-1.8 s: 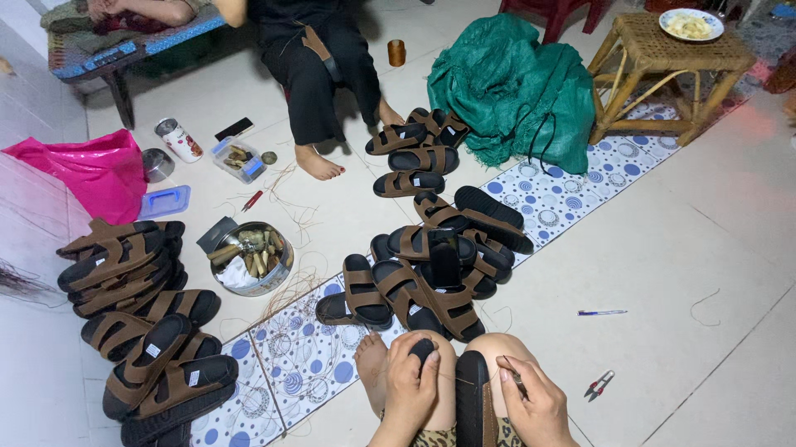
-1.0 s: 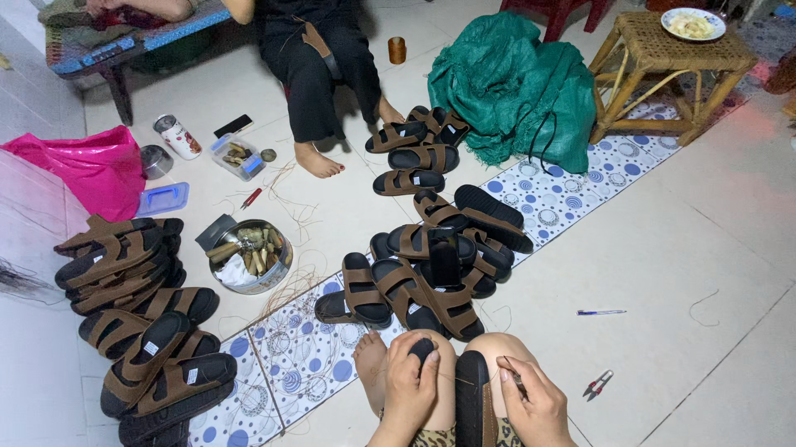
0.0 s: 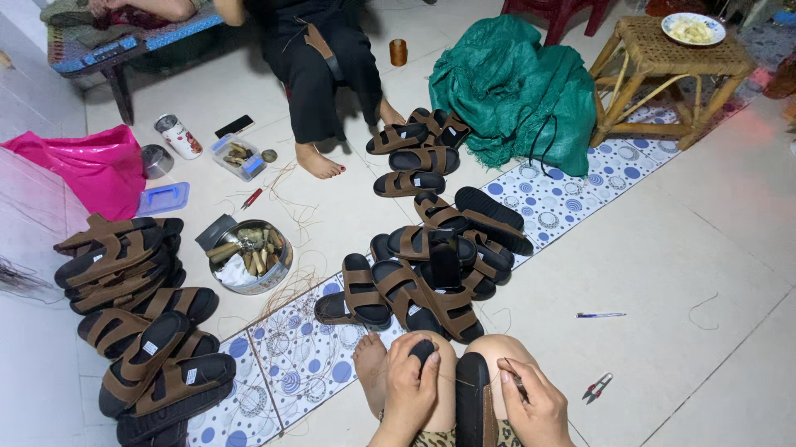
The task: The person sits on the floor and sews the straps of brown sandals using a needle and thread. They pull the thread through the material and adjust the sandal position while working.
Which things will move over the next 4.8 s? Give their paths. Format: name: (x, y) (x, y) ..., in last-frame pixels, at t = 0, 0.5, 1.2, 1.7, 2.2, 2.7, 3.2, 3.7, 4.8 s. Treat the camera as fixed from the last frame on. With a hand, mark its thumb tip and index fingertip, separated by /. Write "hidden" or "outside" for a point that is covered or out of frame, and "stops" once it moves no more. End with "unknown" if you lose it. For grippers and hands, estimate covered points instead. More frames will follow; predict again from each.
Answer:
left hand: (434, 352)/(432, 350) (433, 353)/(433, 349) (434, 353)/(432, 347) (433, 353)/(431, 351) (434, 353)/(432, 351) (434, 352)/(433, 347) (434, 353)/(434, 346) (434, 354)/(431, 348) (446, 387)/(439, 350)

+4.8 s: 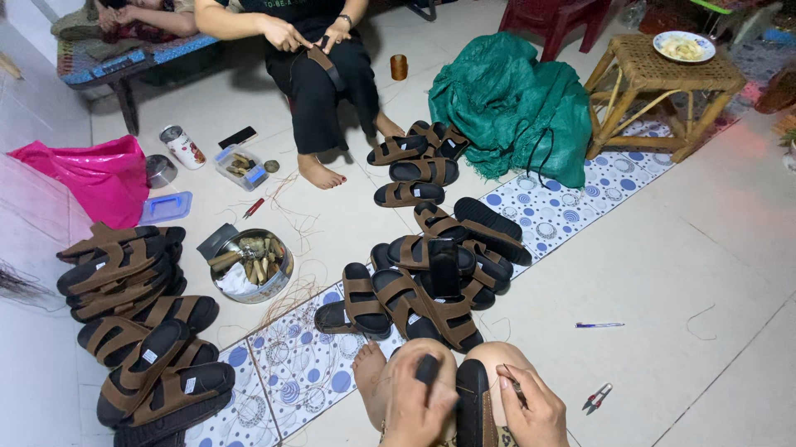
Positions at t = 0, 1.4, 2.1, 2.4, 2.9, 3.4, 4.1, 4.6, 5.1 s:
sewing awl: (519, 392) (522, 402) (521, 399) (519, 397) (522, 402) (547, 419) (512, 411) hidden hidden
brown sewing thread: (465, 390) (456, 402) (475, 411) (474, 397) (453, 405) (456, 399) (497, 395) (494, 392) hidden
left hand: (447, 391)/(440, 356) (431, 414)/(430, 396) (477, 445)/(477, 444) (462, 417)/(434, 429) (410, 409)/(412, 404) (414, 395)/(412, 385) (475, 436)/(464, 364) (471, 439)/(466, 369) (479, 422)/(468, 357)
right hand: (505, 379)/(500, 370) (510, 389)/(506, 376) (508, 385)/(504, 375) (506, 385)/(502, 374) (507, 391)/(504, 378) (522, 413)/(515, 395) (511, 423)/(488, 402) (514, 418)/(480, 399) (483, 408)/(484, 407)

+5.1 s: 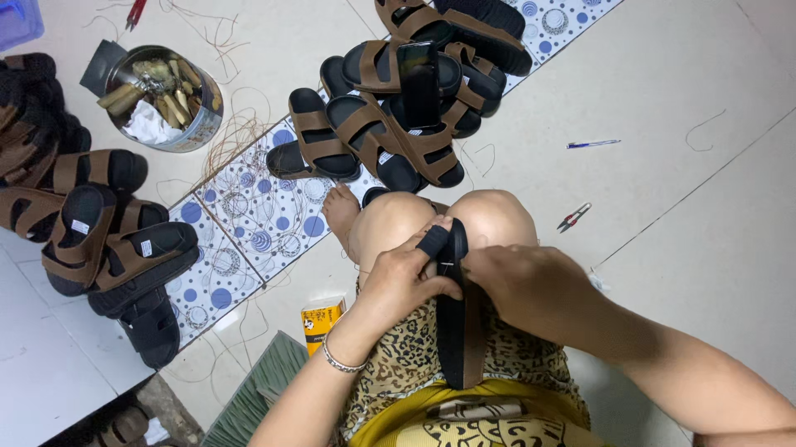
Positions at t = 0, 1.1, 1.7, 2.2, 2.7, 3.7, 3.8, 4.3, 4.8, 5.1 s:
brown sandal with black sole: (460, 308) (468, 312) (478, 322) stops
sewing awl: hidden (536, 280) (652, 230) (538, 283) (535, 278) (505, 262) (507, 262) (519, 243) (604, 218) (645, 209)
brown sewing thread: hidden (397, 259) (464, 264) (499, 265) (502, 243) (486, 235) (486, 233) (489, 237) (517, 229) (523, 226)
left hand: (467, 290)/(456, 218) (450, 291)/(454, 268) (392, 262)/(376, 222) (493, 274)/(464, 281) (489, 263)/(464, 272) (473, 234)/(456, 248) (469, 230)/(454, 247) (471, 232)/(460, 244) (459, 238)/(458, 239) (444, 261)/(437, 268)
right hand: (472, 275)/(473, 270) (547, 301)/(497, 277) (627, 239)/(611, 225) (512, 280)/(509, 297) (517, 271)/(507, 274) (499, 256)/(500, 254) (498, 255)/(499, 257) (506, 243)/(511, 240) (589, 214)/(590, 212) (638, 203)/(643, 190)

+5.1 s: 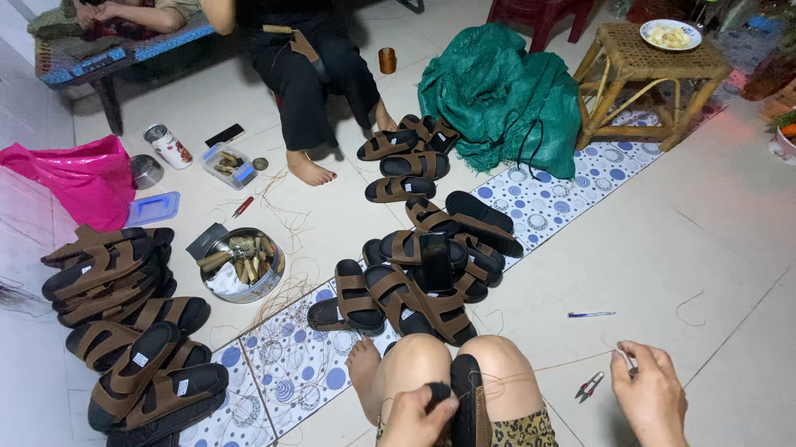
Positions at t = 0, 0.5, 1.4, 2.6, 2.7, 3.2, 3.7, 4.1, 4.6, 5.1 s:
sewing awl: (628, 365) (516, 399) (511, 398) (512, 397) (511, 398) (513, 399) (526, 396) (520, 414) (532, 401) hidden
brown sewing thread: (522, 374) (472, 390) (469, 391) (468, 390) (468, 391) (469, 391) (470, 393) (476, 395) (475, 383) (469, 390)
left hand: (454, 400)/(448, 409) (449, 392)/(441, 418) (446, 390)/(442, 410) (445, 391)/(444, 411) (445, 390)/(443, 411) (445, 395)/(442, 416) (443, 402)/(437, 423) (453, 399)/(469, 408) (436, 300)/(433, 288) (401, 285)/(416, 294)
right hand: (619, 358)/(622, 348) (496, 387)/(492, 374) (496, 386)/(491, 373) (496, 385)/(490, 373) (497, 384)/(491, 373) (497, 387)/(491, 374) (502, 387)/(497, 370) (492, 411)/(491, 363) (496, 394)/(489, 400) (499, 372)/(492, 399)

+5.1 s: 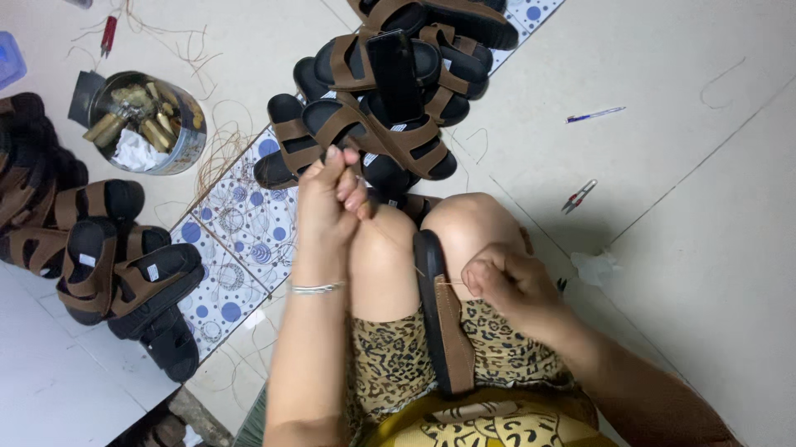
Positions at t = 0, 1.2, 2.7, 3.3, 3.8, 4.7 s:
red-handled thread snips: (578, 196) (563, 203) (533, 249) (491, 282) (469, 290) (458, 297)
sewing awl: hidden hidden (540, 316) (525, 316) (496, 319) (489, 359)
brown sewing thread: (442, 282) hidden (484, 282) (409, 321) (419, 295) (419, 296)
left hand: (333, 145)/(357, 157) (350, 239)/(347, 222) (491, 314)/(443, 289) (361, 287)/(377, 298) (415, 294)/(426, 302) (433, 317)/(408, 301)
right hand: (480, 262)/(472, 290) (547, 211)/(544, 205) (559, 257)/(506, 237) (476, 302)/(487, 277) (450, 304)/(459, 286) (471, 307)/(446, 294)

